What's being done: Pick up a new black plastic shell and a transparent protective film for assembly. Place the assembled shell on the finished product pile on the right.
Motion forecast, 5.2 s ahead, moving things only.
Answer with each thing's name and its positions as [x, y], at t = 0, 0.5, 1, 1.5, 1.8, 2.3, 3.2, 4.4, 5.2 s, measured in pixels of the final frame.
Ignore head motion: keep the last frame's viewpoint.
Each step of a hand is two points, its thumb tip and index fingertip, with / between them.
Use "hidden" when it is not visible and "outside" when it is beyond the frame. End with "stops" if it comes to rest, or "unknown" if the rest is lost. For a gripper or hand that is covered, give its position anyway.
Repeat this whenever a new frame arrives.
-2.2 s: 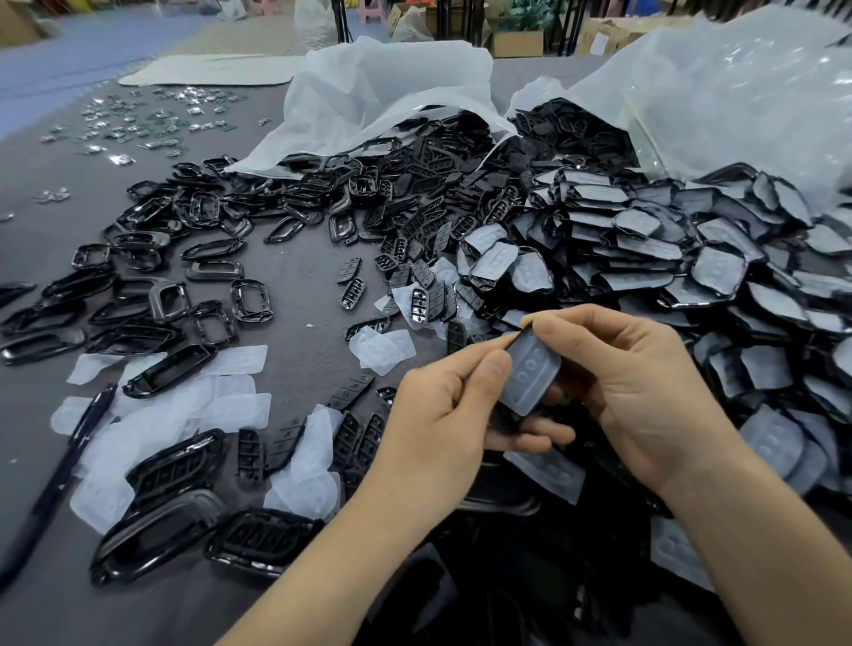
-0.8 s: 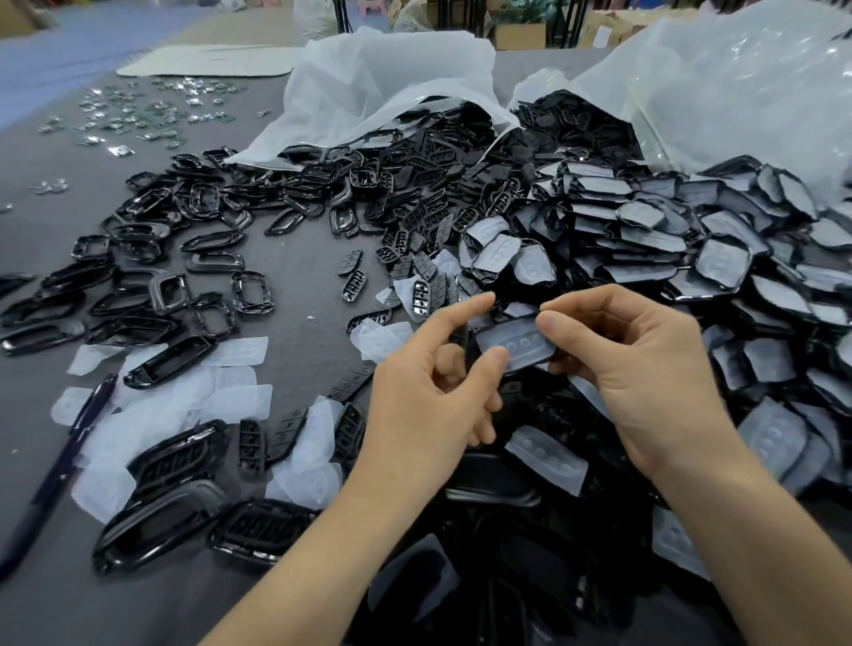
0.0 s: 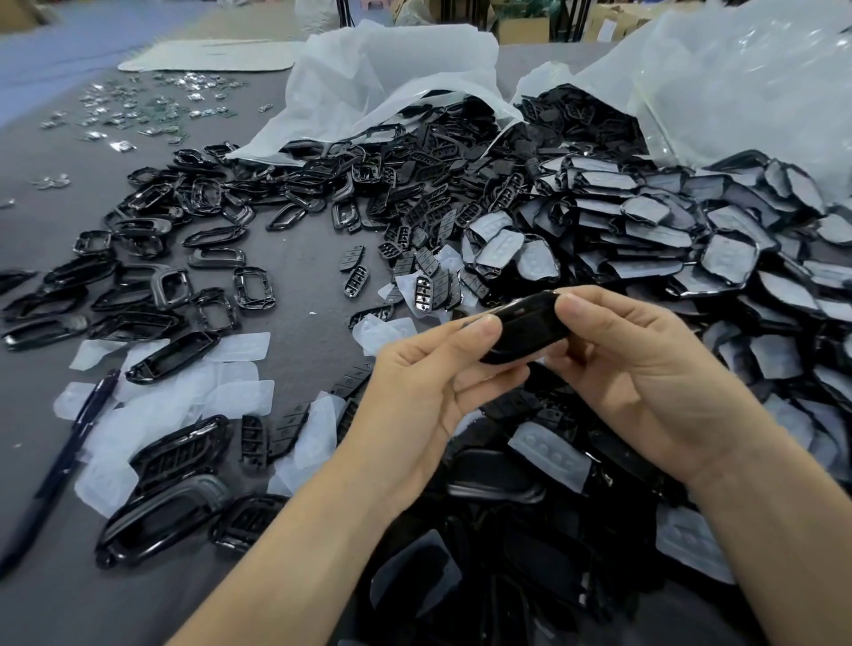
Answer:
black key shell with film backing: [522, 328] [521, 336] [524, 336] [514, 327] [508, 327] [502, 330] [560, 321] [759, 277] [759, 277]
translucent protective film: hidden hidden hidden hidden hidden hidden hidden [480, 344] [532, 359]
translucent protective film: hidden hidden hidden hidden hidden hidden hidden [449, 350] [455, 333]
left hand: [501, 323]/[534, 314] [495, 327]/[530, 326] [496, 326]/[528, 321] [478, 306]/[532, 323] [475, 303]/[536, 321] [471, 299]/[512, 312] [511, 325]/[515, 286] [493, 342]/[485, 345] [440, 302]/[439, 314]
right hand: [568, 311]/[544, 310] [553, 310]/[526, 318] [552, 307]/[533, 317] [550, 302]/[537, 321] [547, 303]/[510, 320] [550, 306]/[509, 324] [593, 307]/[607, 298] [488, 340]/[486, 328] [538, 300]/[545, 342]

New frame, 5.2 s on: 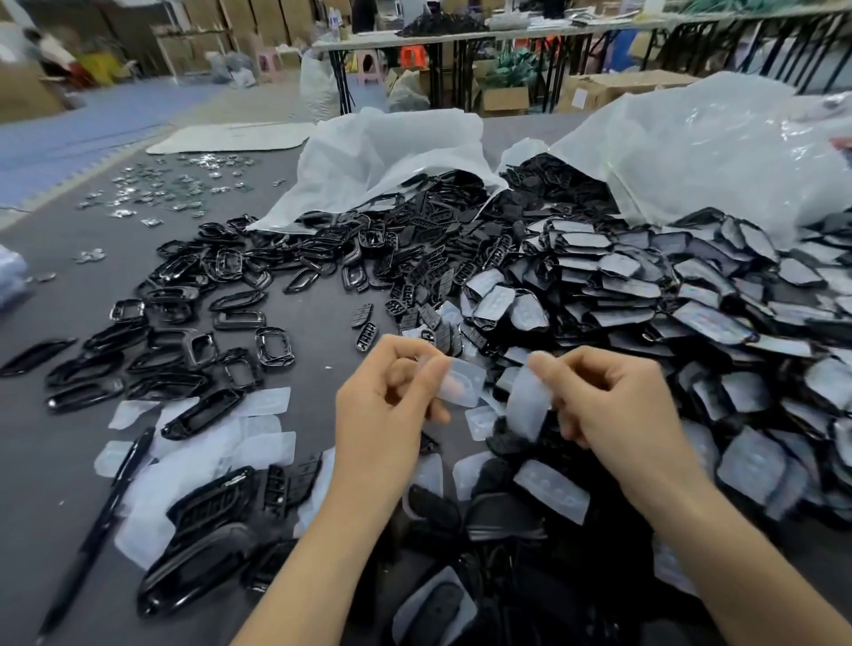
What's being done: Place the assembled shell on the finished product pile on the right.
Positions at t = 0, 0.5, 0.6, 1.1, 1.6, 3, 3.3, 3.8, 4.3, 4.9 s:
glossy black shell frame: [274, 348] [273, 338] [295, 345] hidden hidden [462, 386] [469, 374] [499, 390] [485, 392] [482, 390]
glossy black shell frame: [240, 370] [236, 363] [259, 359] [297, 378] hidden [339, 386] stops
translucent protective film: [528, 402] [489, 386] [494, 386] [507, 408] [508, 401] hidden hidden [553, 392] [545, 391] [535, 391]
translucent protective film: [459, 382] [511, 431] stops
black button insert: hidden hidden hidden hidden hidden [518, 370] [516, 376] [524, 370] [496, 383] [488, 387]
left hand: [445, 356]/[445, 366] [311, 368]/[294, 327] [307, 385]/[308, 352] [411, 378]/[394, 343] [412, 364]/[422, 348] [461, 372]/[465, 322] [474, 369]/[489, 346] [536, 411]/[539, 377] [498, 390]/[517, 376] [502, 386]/[505, 368]
right hand: [529, 350]/[539, 386] [492, 386]/[491, 387] [497, 389]/[489, 379] [516, 389]/[513, 401] [516, 384]/[503, 379] [533, 365]/[539, 362] [530, 368]/[540, 366] [545, 364]/[539, 362] [535, 366]/[531, 366] [528, 370]/[508, 365]

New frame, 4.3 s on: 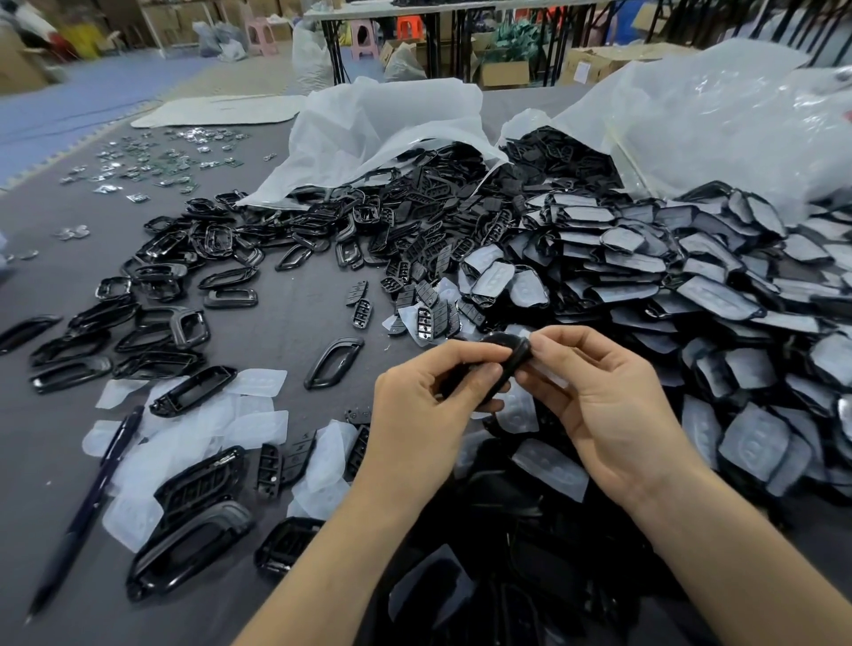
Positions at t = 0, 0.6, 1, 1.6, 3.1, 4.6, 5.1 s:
glossy black shell frame: [485, 366] [483, 367] [497, 382] [479, 377] [494, 355] [515, 341] [517, 339]
translucent protective film: [545, 367] [535, 366] [596, 358] [570, 371] [573, 365] stops
black button insert: [495, 358] [487, 362] [501, 377] [483, 373] [494, 355] [516, 339] [518, 337]
left hand: [497, 366]/[517, 351] [501, 361]/[505, 343] [514, 368]/[507, 369] [492, 372]/[492, 361] [479, 362]/[488, 340] [487, 348]/[503, 340] [497, 341]/[505, 355]
right hand: [536, 341]/[532, 341] [528, 345]/[507, 340] [577, 350]/[584, 347] [505, 361]/[510, 361] [518, 363]/[528, 351] [554, 316]/[523, 331] [560, 315]/[519, 328]

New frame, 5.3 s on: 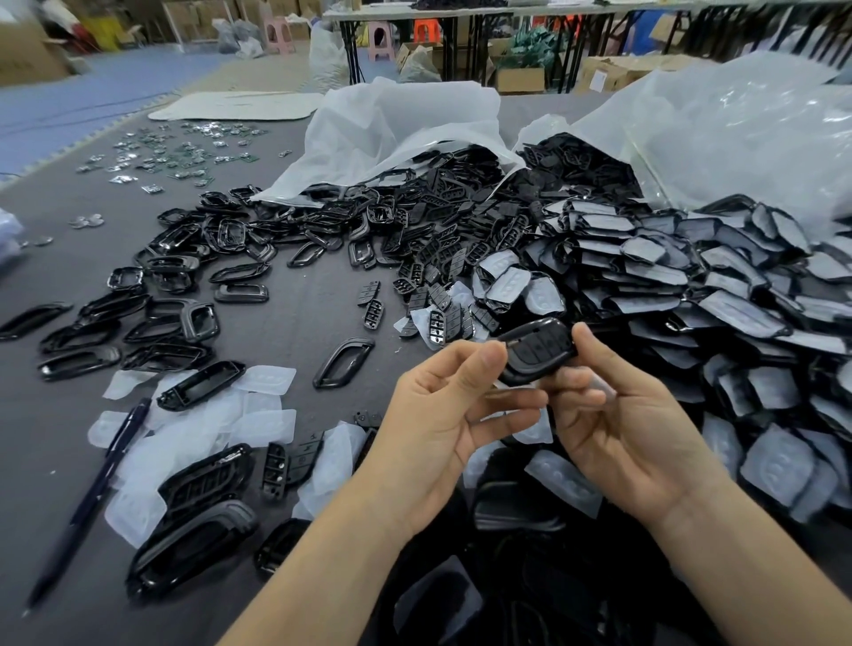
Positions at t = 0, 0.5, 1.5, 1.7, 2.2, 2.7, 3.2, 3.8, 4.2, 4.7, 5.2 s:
glossy black shell frame: [534, 350] [509, 390] [467, 381] [469, 380] [463, 369] [479, 369] [489, 374] [495, 361] [502, 363] [509, 369] [504, 378]
translucent protective film: [598, 385] [575, 396] [567, 341] [564, 346] [571, 361] [587, 389] [589, 410] [503, 381] [519, 377] [526, 366] [525, 377]
black button insert: [535, 349] [510, 387] [468, 377] [470, 376] [465, 365] [481, 364] [491, 369] hidden hidden hidden hidden
left hand: [515, 348]/[521, 363] [519, 353]/[561, 419] [467, 376]/[484, 341] [471, 373]/[484, 338] [467, 361]/[481, 348] [481, 360]/[500, 359] [490, 367]/[510, 365] [514, 365]/[519, 359] [513, 370]/[520, 337] [519, 370]/[531, 329] [516, 377]/[536, 356]
right hand: [581, 325]/[539, 342] [561, 348]/[539, 374] [567, 340]/[550, 349] [566, 342]/[561, 372] [551, 373]/[547, 322] [557, 359]/[573, 357] [581, 385]/[552, 388] [519, 367]/[533, 367] [529, 356]/[542, 353] [526, 358]/[538, 355] [524, 366]/[529, 346]

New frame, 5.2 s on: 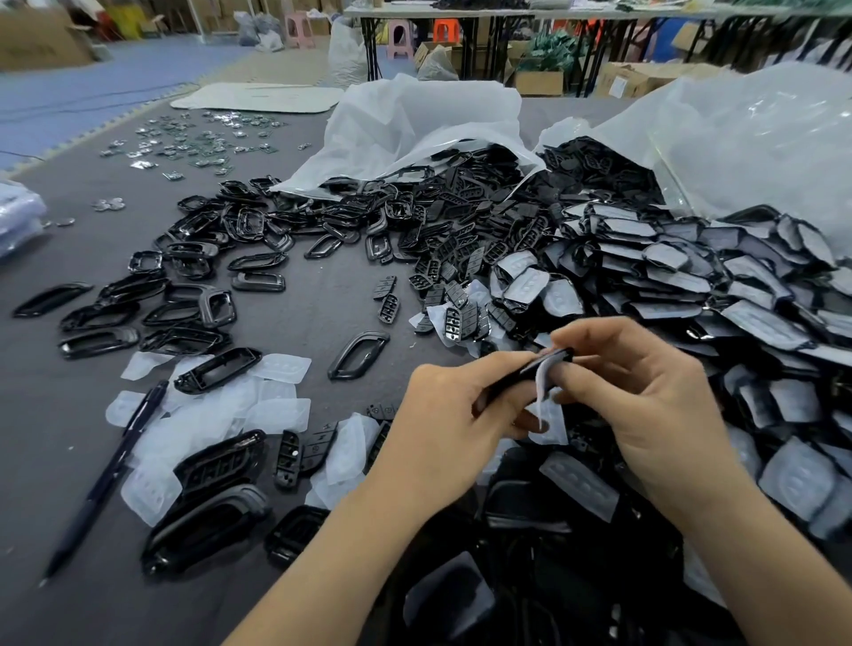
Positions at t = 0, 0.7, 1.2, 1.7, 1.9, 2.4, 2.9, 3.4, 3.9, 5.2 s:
glossy black shell frame: [523, 377] [537, 387] [547, 387] [550, 389] [549, 391] [543, 393] [542, 396] [570, 394] [482, 323] [548, 342]
translucent protective film: [545, 377] [537, 382] [549, 387] [551, 389] [550, 391] [544, 394] [542, 397] [570, 392] hidden [548, 342]
left hand: [535, 377]/[555, 356] [514, 358]/[553, 368] [527, 378]/[557, 362] [524, 376]/[558, 362] [535, 378]/[563, 363] [532, 383]/[560, 367] [543, 399]/[563, 378] [554, 404]/[574, 372] [458, 326]/[472, 319] [522, 339]/[509, 285]
right hand: [543, 366]/[551, 346] [550, 373]/[552, 356] [560, 367]/[567, 362] [563, 368]/[569, 366] [560, 368]/[567, 367] [561, 373]/[552, 368] [547, 375]/[543, 372] [575, 371]/[564, 371] [502, 312]/[483, 298] [559, 342]/[560, 340]

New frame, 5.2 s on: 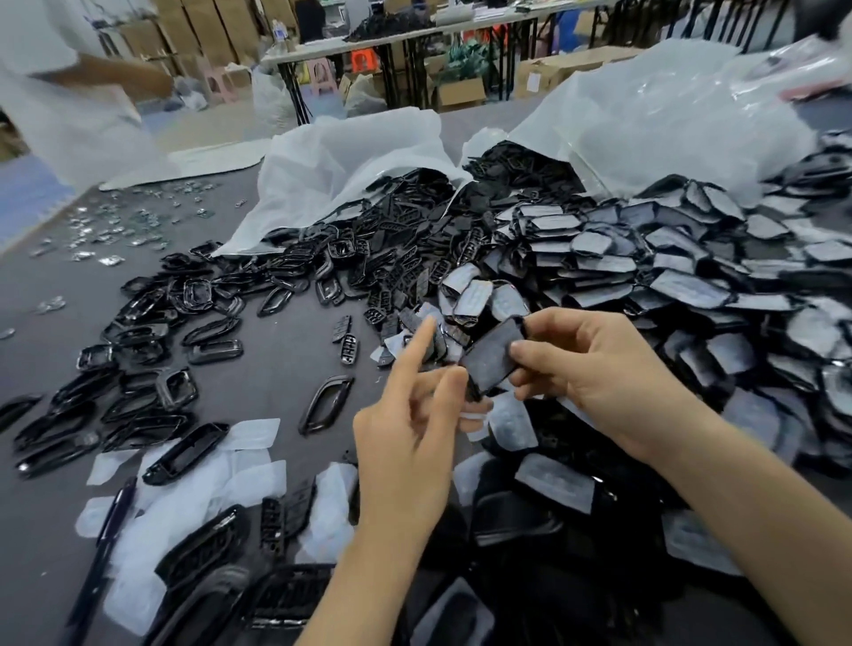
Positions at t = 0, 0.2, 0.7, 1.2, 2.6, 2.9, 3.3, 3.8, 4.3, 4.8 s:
glossy black shell frame: [493, 356] [478, 380] [489, 393] [475, 379] [470, 369] [479, 372] [483, 376] [497, 376] [486, 361] [497, 356]
translucent protective film: [493, 356] [478, 380] [490, 394] [475, 380] hidden hidden hidden hidden hidden hidden
black button insert: hidden hidden hidden hidden [472, 371] [481, 375] [483, 378] [497, 377] [487, 364] [497, 359]
left hand: [463, 361]/[442, 312] [462, 366]/[478, 357] [467, 373]/[485, 373] [472, 383]/[480, 360] [446, 373]/[467, 356] [456, 374]/[480, 363] [465, 375]/[491, 363] [476, 378]/[498, 365] [468, 376]/[484, 353] [463, 369]/[493, 348]
right hand: [506, 350]/[505, 349] [488, 371]/[488, 371] [486, 355]/[495, 375] [486, 358]/[487, 363] [502, 359]/[484, 357] [493, 355]/[487, 355] [484, 365]/[492, 357] [505, 359]/[509, 354] [518, 338]/[514, 342] [527, 325]/[524, 339]

